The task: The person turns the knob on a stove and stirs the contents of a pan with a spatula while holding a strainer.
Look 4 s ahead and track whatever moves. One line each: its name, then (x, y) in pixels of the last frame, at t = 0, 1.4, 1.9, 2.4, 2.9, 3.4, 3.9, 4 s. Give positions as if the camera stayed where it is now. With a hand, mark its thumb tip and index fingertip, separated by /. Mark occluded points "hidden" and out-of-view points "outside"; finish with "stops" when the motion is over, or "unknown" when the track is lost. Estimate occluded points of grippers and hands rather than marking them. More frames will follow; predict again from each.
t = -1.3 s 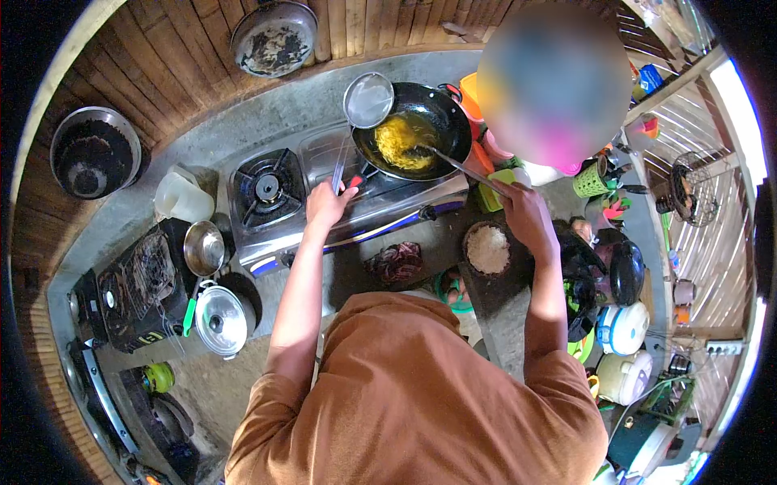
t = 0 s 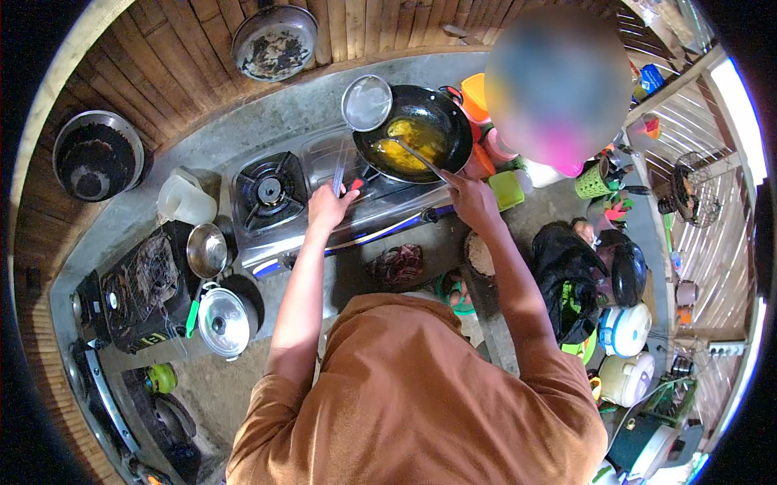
long-handled metal spatula: (415, 154) (462, 165) (430, 152) (455, 135) (436, 144) (435, 139) (456, 135) (461, 131)
right hand: (452, 189)/(446, 172) (507, 203)/(498, 180) (464, 188)/(455, 169) (479, 169)/(479, 155) (471, 175)/(467, 173) (458, 163)/(457, 157) (490, 167)/(484, 154) (491, 168)/(486, 154)

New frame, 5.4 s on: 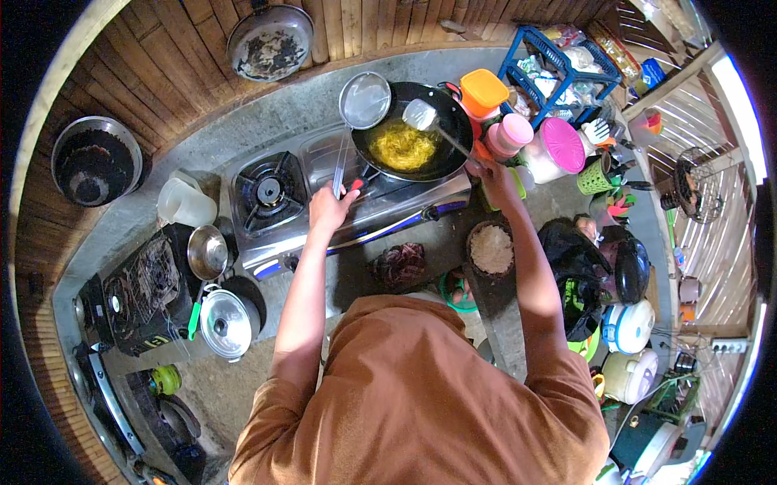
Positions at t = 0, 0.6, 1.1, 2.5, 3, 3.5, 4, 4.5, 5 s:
long-handled metal spatula: (443, 133) (423, 151) (460, 149) (443, 139) (433, 167) (455, 123) (429, 151) (457, 127) (445, 156)
right hand: (478, 167)/(475, 159) (466, 178)/(459, 170) (490, 181)/(491, 180) (481, 177)/(476, 167) (475, 188)/(470, 184) (482, 146)/(477, 141) (476, 173)/(469, 163) (487, 153)/(482, 145) (496, 179)/(486, 167)

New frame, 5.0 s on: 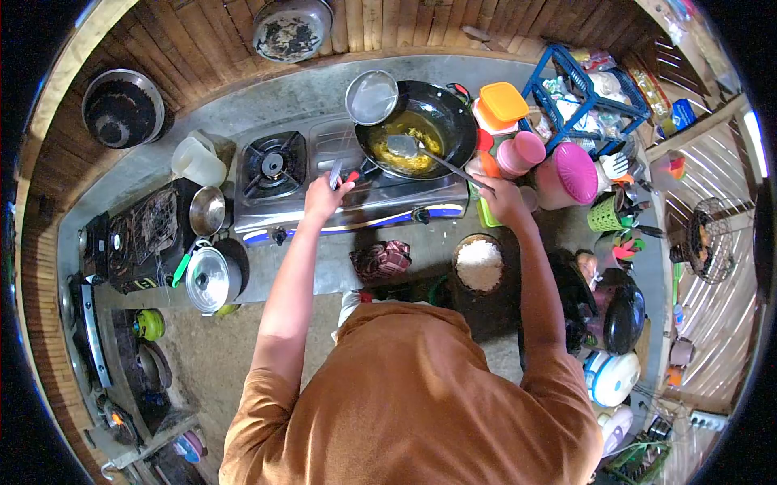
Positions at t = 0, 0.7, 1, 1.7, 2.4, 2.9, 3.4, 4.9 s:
long-handled metal spatula: (433, 156) (444, 147) (453, 126) (450, 159) (437, 136) (453, 136) (445, 140) (436, 150)
right hand: (482, 188)/(475, 174) (482, 188)/(473, 170) (482, 164)/(479, 149) (497, 195)/(489, 178) (474, 175)/(464, 159) (480, 163)/(478, 156) (487, 173)/(483, 161) (476, 176)/(472, 166)

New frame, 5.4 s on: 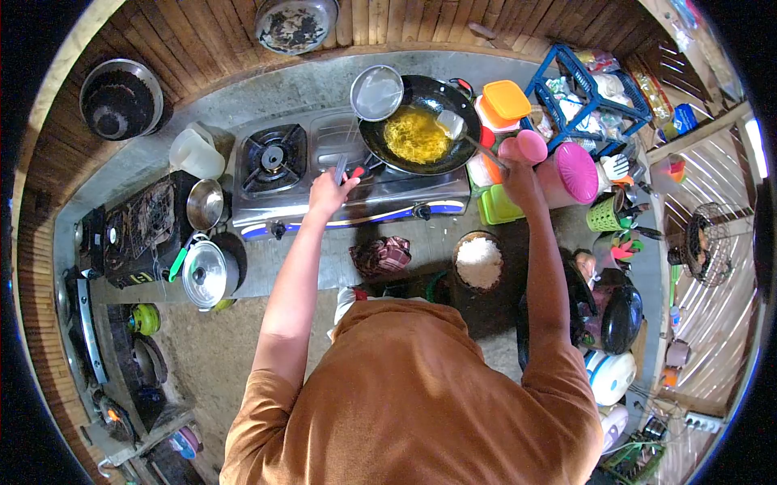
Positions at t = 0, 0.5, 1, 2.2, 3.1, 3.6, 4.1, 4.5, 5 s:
long-handled metal spatula: (471, 141) (453, 127) (432, 144) (470, 168) (464, 166) (421, 143) (460, 123) (429, 141) (469, 134)
right hand: (505, 171)/(507, 170) (484, 160)/(481, 150) (467, 169)/(464, 161) (526, 202)/(513, 183) (512, 198)/(500, 180) (458, 182)/(449, 165) (495, 147)/(494, 141) (477, 166)/(471, 158) (506, 165)/(505, 158)

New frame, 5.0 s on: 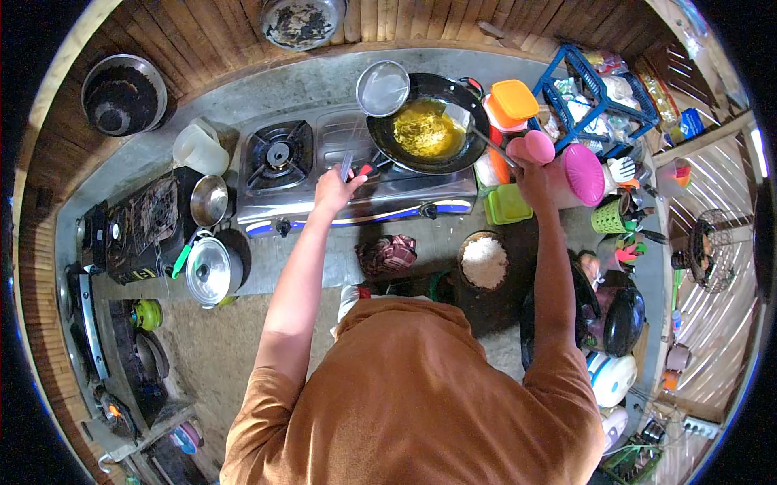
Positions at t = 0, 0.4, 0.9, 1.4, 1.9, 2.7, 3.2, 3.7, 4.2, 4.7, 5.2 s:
long-handled metal spatula: (478, 135) (448, 144) (463, 136) (479, 126) (453, 152) (438, 141) (473, 148) (468, 127) (439, 145) (478, 139) (458, 136)
right hand: (514, 166)/(514, 159) (495, 176)/(491, 170) (497, 169)/(496, 161) (509, 167)/(507, 159) (493, 178)/(491, 172) (486, 169)/(480, 157) (513, 173)/(510, 165) (496, 158)/(495, 148) (484, 169)/(479, 159) (513, 167)/(511, 160) (496, 172)/(492, 164)

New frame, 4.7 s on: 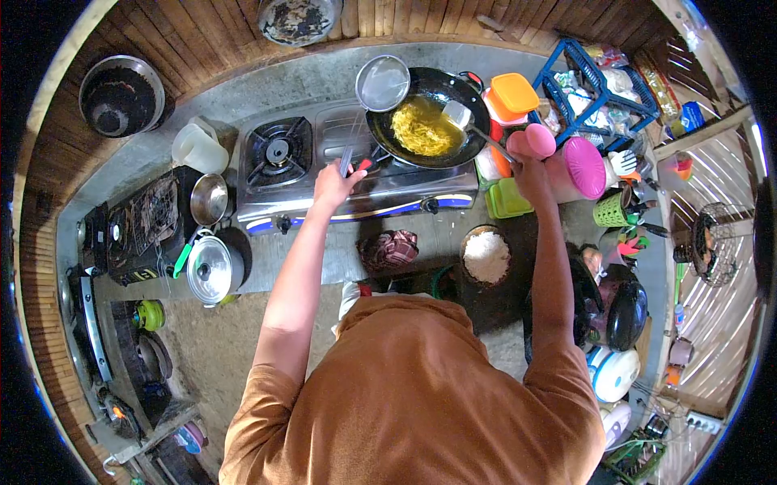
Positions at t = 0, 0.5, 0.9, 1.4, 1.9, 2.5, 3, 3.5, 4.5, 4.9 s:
long-handled metal spatula: (478, 132) (458, 129) (479, 142) (472, 117) (441, 130) (485, 162) (451, 128) (451, 119) (457, 144) (474, 116)
right hand: (514, 160)/(512, 153) (497, 165)/(492, 157) (517, 161)/(517, 156) (501, 147)/(499, 141) (482, 150)/(479, 142) (534, 191)/(525, 176) (485, 163)/(479, 146) (487, 145)/(484, 141) (495, 170)/(494, 163) (502, 151)/(502, 142)

